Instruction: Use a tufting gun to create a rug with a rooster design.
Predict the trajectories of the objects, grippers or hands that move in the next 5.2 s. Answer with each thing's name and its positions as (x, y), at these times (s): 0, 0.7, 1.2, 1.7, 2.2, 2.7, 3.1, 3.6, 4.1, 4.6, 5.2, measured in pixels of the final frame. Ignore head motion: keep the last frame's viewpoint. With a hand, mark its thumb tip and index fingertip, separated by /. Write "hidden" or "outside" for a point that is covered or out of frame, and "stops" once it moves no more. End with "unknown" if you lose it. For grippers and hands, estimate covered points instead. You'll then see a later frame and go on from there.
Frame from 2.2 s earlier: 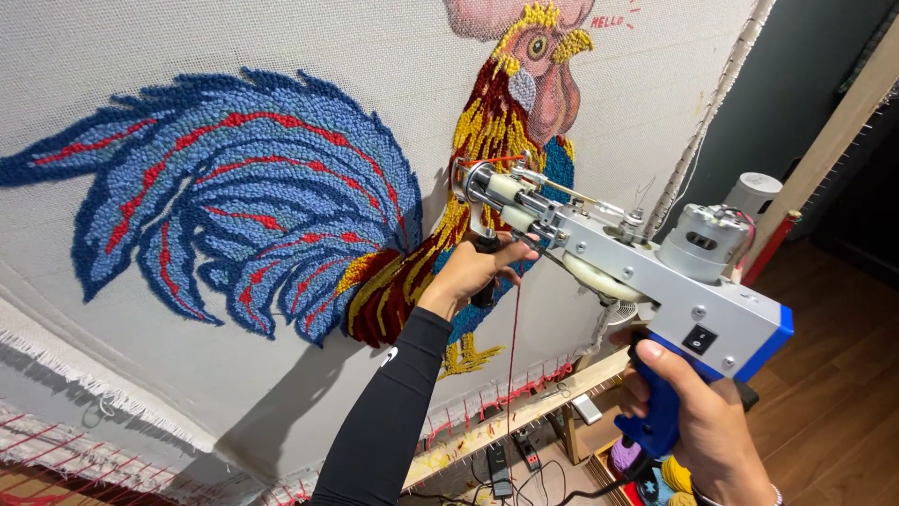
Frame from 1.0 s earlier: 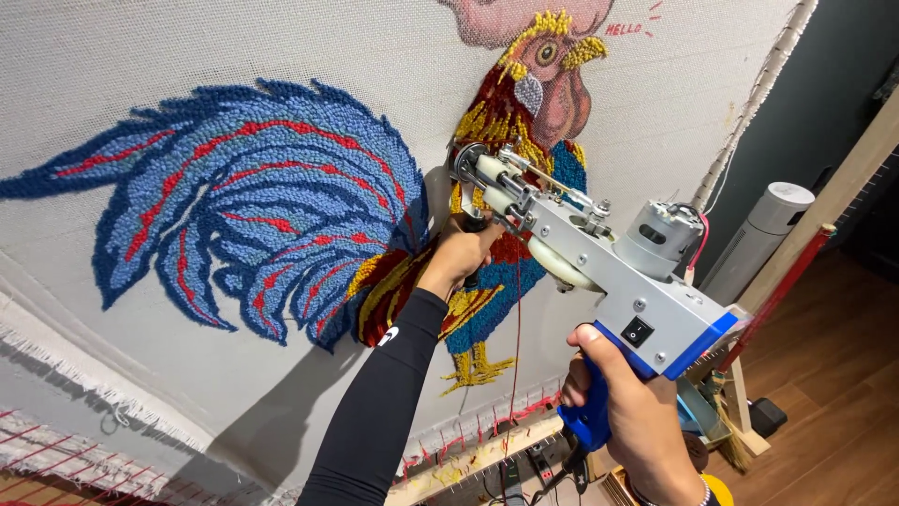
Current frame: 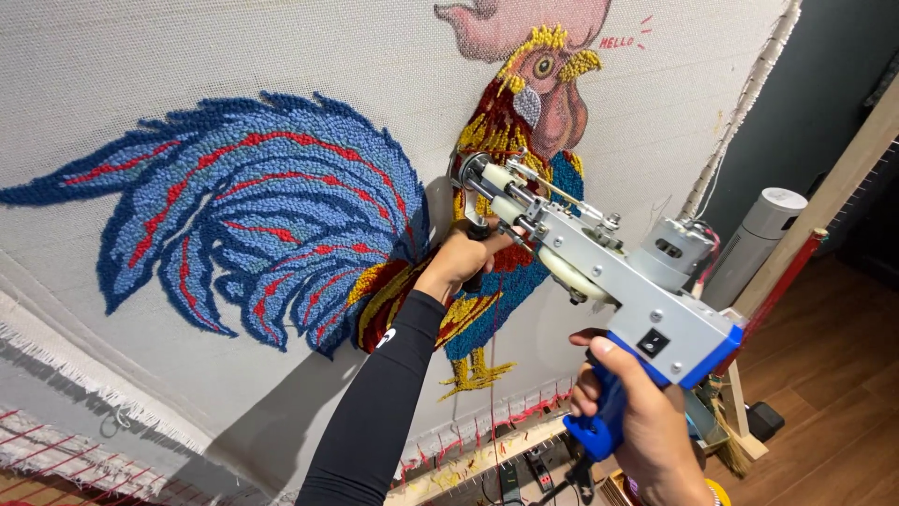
silver and blue tufting gun: (621, 284) (702, 308) (726, 316) (727, 320) (723, 330) (719, 317) (715, 304) (704, 283) (705, 275) (706, 274) (682, 263)
left hand: (512, 236)/(507, 234) (557, 262)/(560, 258) (472, 174)/(457, 176) (494, 215)/(479, 209) (466, 177)/(459, 183) (569, 287)/(566, 273) (571, 283)/(566, 282) (560, 271)/(561, 269) (557, 248)/(555, 247) (560, 247)/(555, 246) (553, 232)/(548, 238)
right hand: (599, 342)/(577, 345) (712, 394)/(686, 387) (733, 400)/(710, 422) (736, 408)/(705, 394) (730, 412)/(682, 394) (733, 399)/(680, 380) (732, 387)/(682, 368) (719, 364)/(674, 353) (718, 354)/(675, 346) (717, 353)/(674, 345) (688, 338)/(671, 339)

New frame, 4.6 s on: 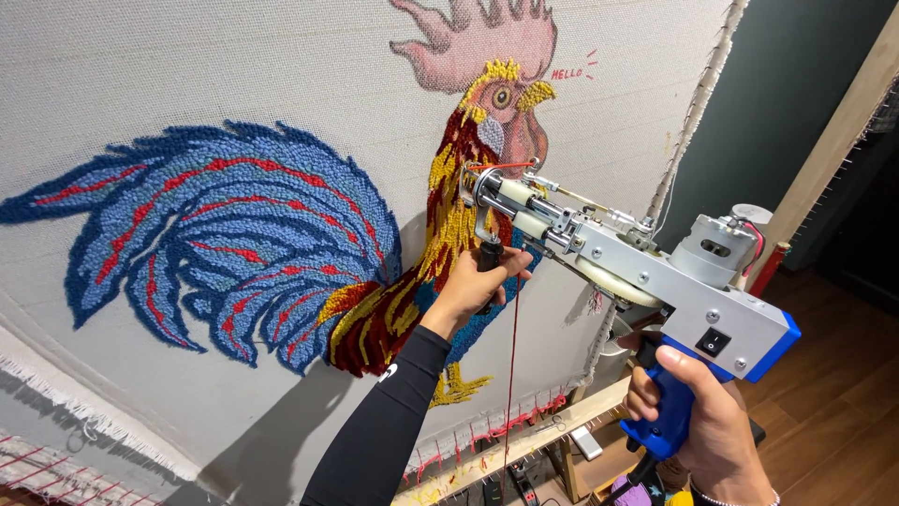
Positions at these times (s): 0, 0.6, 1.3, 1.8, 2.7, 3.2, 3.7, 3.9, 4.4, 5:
silver and blue tufting gun: (656, 280) (634, 270) (600, 258) (608, 256) (687, 271) (665, 270) (662, 267) (656, 262) (617, 257) (630, 252)
left hand: (524, 259)/(523, 258) (519, 245)/(516, 251) (499, 217)/(506, 235) (503, 213)/(512, 230) (550, 243)/(558, 246) (538, 250)/(546, 248) (537, 249)/(545, 247) (539, 243)/(542, 244) (509, 217)/(502, 248) (515, 212)/(511, 241)
right hand: (666, 352)/(631, 347) (638, 338)/(626, 341) (583, 315)/(572, 325) (590, 312)/(583, 321) (692, 350)/(658, 336) (680, 348)/(666, 355) (674, 346)/(653, 346) (665, 335)/(645, 337) (601, 313)/(603, 318) (617, 314)/(616, 314)

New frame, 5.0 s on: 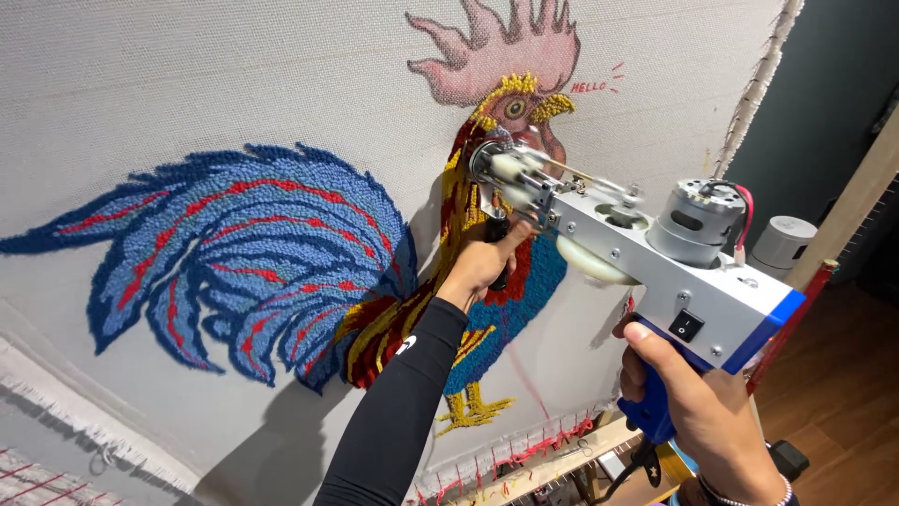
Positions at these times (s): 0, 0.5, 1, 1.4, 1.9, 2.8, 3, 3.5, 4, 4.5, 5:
silver and blue tufting gun: (646, 267) (721, 288) (761, 304) (756, 308) (754, 311) (760, 314) (768, 317) (750, 320) (745, 324) (711, 295) (693, 279)
left hand: (526, 226)/(523, 255) (563, 251)/(570, 255) (521, 210)/(498, 195) (488, 182)/(484, 176) (483, 184)/(477, 176) (481, 181)/(474, 180) (474, 192)/(473, 187) (559, 289)/(542, 267) (582, 280)/(587, 278) (554, 267)/(557, 272) (543, 258)/(550, 263)
right hand: (633, 334)/(632, 333) (731, 369)/(710, 366) (771, 387)/(715, 368) (771, 390)/(714, 373) (768, 395)/(722, 382) (777, 400)/(725, 386) (782, 402)/(729, 386) (769, 407)/(737, 395) (761, 408)/(736, 396) (727, 375)/(681, 367) (710, 359)/(692, 365)

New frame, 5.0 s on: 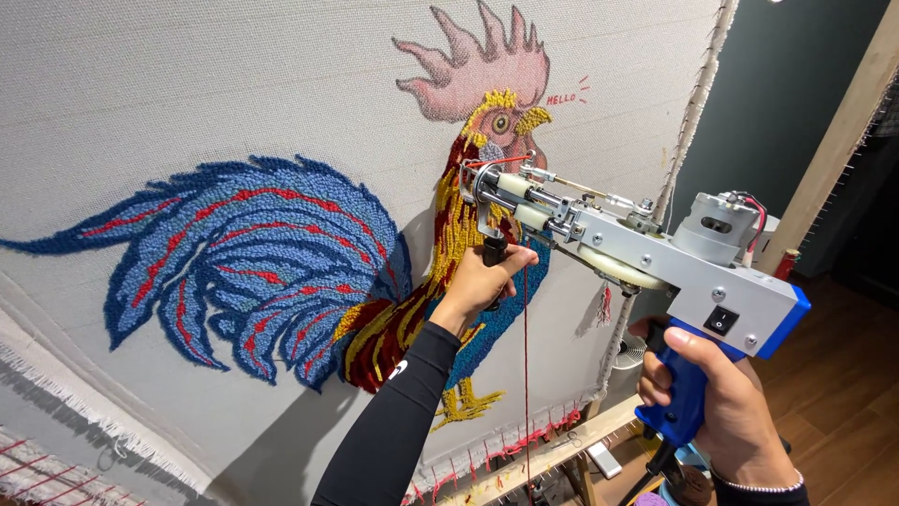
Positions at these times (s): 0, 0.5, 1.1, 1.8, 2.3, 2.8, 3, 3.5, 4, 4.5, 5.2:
silver and blue tufting gun: (659, 264) (655, 263) (605, 256) (610, 246) (631, 252) (693, 277) (698, 278) (723, 278) (709, 277) (678, 272) (668, 263)
left hand: (526, 253)/(533, 258) (525, 254)/(531, 258) (503, 225)/(499, 232) (504, 217)/(506, 223) (517, 225)/(509, 212) (550, 237)/(551, 218) (554, 238)/(561, 242) (460, 163)/(494, 167) (510, 235)/(526, 223) (545, 264)/(551, 256) (541, 276)/(532, 278)
right hand: (675, 333)/(661, 341) (669, 328)/(639, 328) (596, 312)/(577, 322) (599, 303)/(576, 317) (622, 311)/(596, 322) (702, 357)/(684, 362) (706, 359)/(676, 356) (730, 360)/(676, 346) (723, 352)/(676, 348) (690, 343)/(654, 341) (683, 333)/(645, 329)

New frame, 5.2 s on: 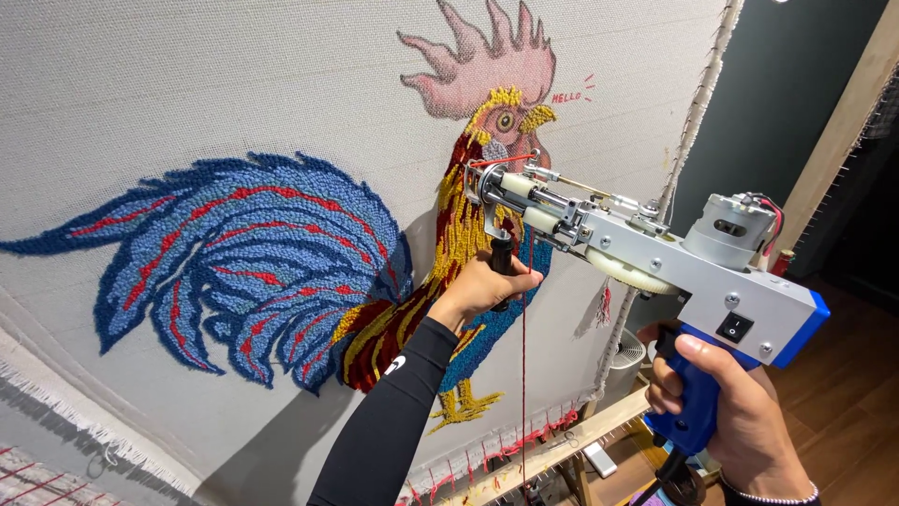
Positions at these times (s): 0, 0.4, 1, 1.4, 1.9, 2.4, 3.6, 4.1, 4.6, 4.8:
silver and blue tufting gun: (670, 268) (662, 261) (620, 246) (620, 241) (622, 242) (657, 249) (678, 273) (696, 287) (691, 277) (686, 272)
left hand: (539, 280)/(531, 283) (534, 257)/(542, 258) (500, 231)/(506, 230) (500, 226)/(510, 224) (505, 220)/(513, 243) (525, 232)/(534, 228) (534, 255)/(544, 259) (551, 268)/(559, 273) (545, 255)/(556, 261) (542, 252)/(552, 259)
right hand: (686, 341)/(646, 336) (681, 336)/(659, 340) (618, 308)/(586, 317) (620, 299)/(596, 317) (616, 301)/(599, 316) (668, 326)/(655, 333) (694, 349)/(678, 350) (711, 361)/(678, 359) (708, 350)/(670, 352) (702, 343)/(664, 345)

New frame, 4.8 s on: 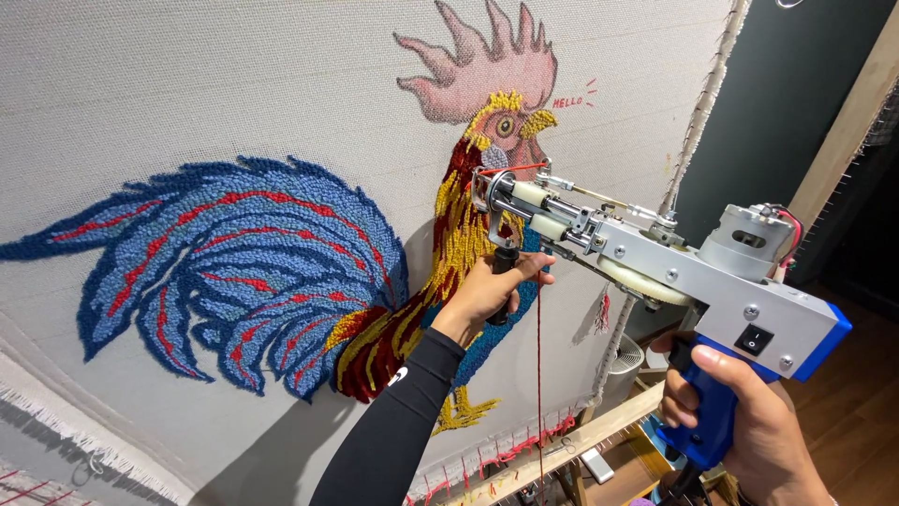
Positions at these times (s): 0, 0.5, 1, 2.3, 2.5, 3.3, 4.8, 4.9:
silver and blue tufting gun: (687, 278) (653, 265) (615, 270) (737, 289) (739, 287) (690, 281) (610, 256) (614, 258)
left hand: (540, 257)/(550, 264) (527, 239)/(531, 245) (512, 228)/(518, 237) (513, 218)/(507, 212) (476, 175)/(460, 162) (548, 259)/(547, 247) (505, 228)/(511, 243) (506, 229)/(513, 245)
right hand: (704, 351)/(664, 352) (663, 332)/(636, 333) (611, 328)/(621, 355) (751, 372)/(697, 356) (754, 368)/(699, 354) (713, 356)/(673, 353) (603, 318)/(584, 332) (604, 316)/(585, 332)

